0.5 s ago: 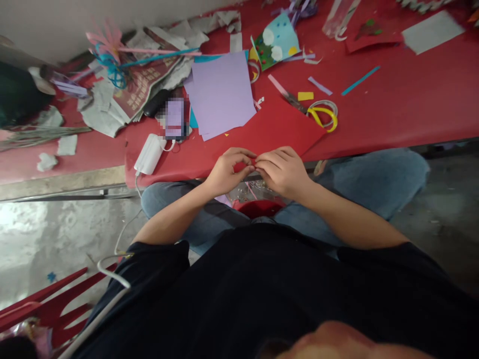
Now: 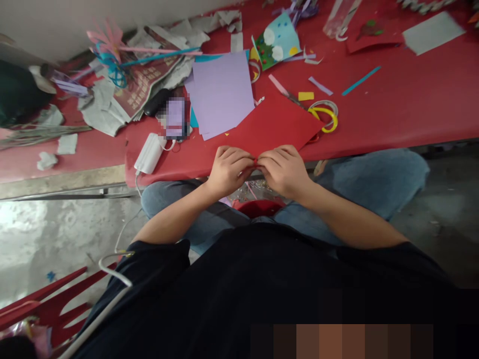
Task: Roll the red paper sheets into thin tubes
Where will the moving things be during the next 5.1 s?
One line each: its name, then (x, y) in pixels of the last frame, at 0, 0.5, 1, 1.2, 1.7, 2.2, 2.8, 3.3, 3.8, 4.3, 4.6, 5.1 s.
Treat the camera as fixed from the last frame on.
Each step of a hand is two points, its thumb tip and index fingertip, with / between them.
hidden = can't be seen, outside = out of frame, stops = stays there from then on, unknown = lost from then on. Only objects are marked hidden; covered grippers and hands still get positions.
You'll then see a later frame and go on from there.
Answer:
red paper sheet: (272, 132) (270, 131) (270, 131) (270, 131) (269, 131) (269, 131) (270, 129) (270, 129) (276, 125) (271, 119) (271, 115) (270, 119)
left hand: (255, 167)/(254, 166) (256, 167)/(254, 165) (254, 165)/(253, 165) (255, 166)/(253, 165) (253, 165)/(254, 166) (256, 167)/(254, 168) (254, 166)/(253, 166) (253, 164)/(253, 163) (260, 155)/(256, 153) (252, 149)/(253, 148) (249, 148)/(249, 149) (248, 149)/(252, 147)
right hand: (261, 166)/(256, 165) (264, 165)/(255, 166) (262, 166)/(255, 165) (264, 165)/(256, 166) (261, 165)/(259, 165) (262, 166)/(261, 168) (263, 163)/(259, 164) (263, 161)/(257, 164) (265, 152)/(259, 154) (265, 147)/(261, 148) (264, 149)/(257, 148) (265, 148)/(260, 151)

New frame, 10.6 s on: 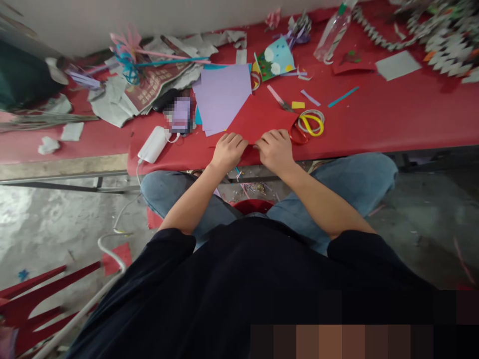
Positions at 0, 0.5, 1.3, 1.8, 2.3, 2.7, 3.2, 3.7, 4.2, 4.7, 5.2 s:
right hand: (258, 144)/(256, 146) (263, 138)/(261, 138) (265, 138)/(265, 139) (257, 144)/(256, 145) (256, 144)/(255, 145) (254, 146)/(254, 145) (254, 144)/(255, 143) (254, 144)/(254, 143) (255, 144)/(254, 143) (255, 146)/(253, 146) (261, 141)/(256, 143)

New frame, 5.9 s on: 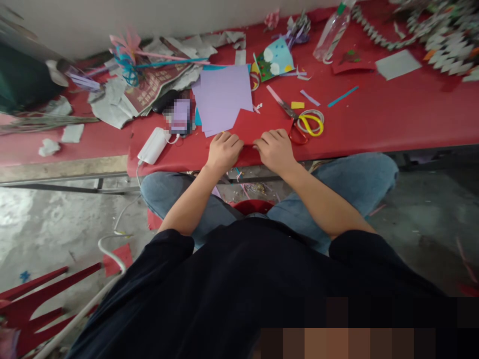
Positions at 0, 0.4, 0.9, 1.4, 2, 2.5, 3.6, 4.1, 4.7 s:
red paper sheet: (253, 130) (252, 132) (251, 134) (250, 135) (250, 136) (250, 137) (251, 141) (250, 108) (219, 86)
left hand: (240, 144)/(240, 148) (242, 145)/(244, 147) (243, 145)/(243, 147) (243, 145)/(243, 146) (242, 145)/(242, 147) (243, 145)/(243, 147) (241, 146)/(244, 143) (220, 127)/(218, 130) (204, 116)/(201, 124)
right hand: (255, 145)/(253, 143) (257, 143)/(255, 145) (258, 143)/(256, 145) (257, 144)/(256, 146) (255, 144)/(255, 144) (255, 145)/(255, 143) (257, 144)/(255, 144) (284, 125)/(290, 107) (233, 192)/(230, 182)

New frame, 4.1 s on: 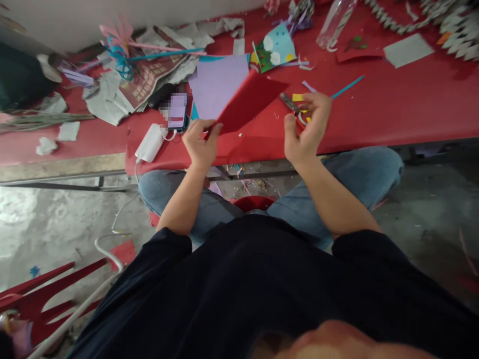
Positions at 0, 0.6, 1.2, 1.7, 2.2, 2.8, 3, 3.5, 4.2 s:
red paper sheet: (249, 102) (215, 78) (245, 144) (248, 140) (244, 151) stops
left hand: (217, 123)/(215, 125) (200, 111)/(197, 120) (238, 146)/(239, 146) (233, 146)/(230, 146) (241, 153)/(237, 155) (239, 151)/(238, 155) (239, 151)/(238, 154) stops
right hand: (284, 119)/(290, 100) (232, 189)/(229, 179) (252, 147)/(244, 143) (266, 136)/(258, 128) (251, 152)/(248, 154) (250, 151)/(248, 152) (251, 150)/(248, 150) (252, 149)/(249, 150) (251, 148)/(251, 148)

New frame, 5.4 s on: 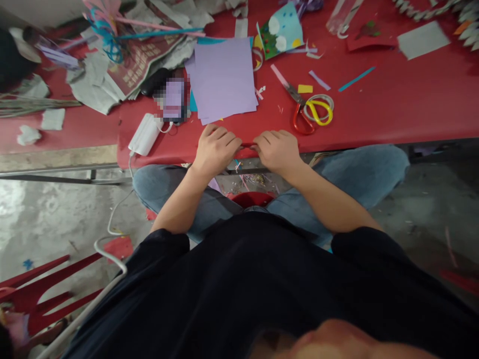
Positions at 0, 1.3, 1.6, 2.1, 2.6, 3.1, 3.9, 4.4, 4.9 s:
red paper sheet: (249, 146) (276, 117) (277, 124) (273, 128) (261, 134) (242, 124) (231, 130) (242, 119) (245, 129)
left hand: (241, 144)/(238, 146) (247, 142)/(244, 155) (252, 145)/(252, 156) (252, 142)/(256, 149) (235, 125)/(241, 118) (201, 103)/(208, 106) (208, 87)/(199, 79) (253, 145)/(254, 130) (237, 140)/(243, 138)
right hand: (254, 144)/(256, 142) (268, 137)/(268, 125) (264, 132)/(263, 130) (259, 132)/(270, 117) (270, 124)/(287, 108) (277, 120)/(293, 99) (256, 155)/(256, 149) (254, 144)/(254, 129) (269, 136)/(260, 131)

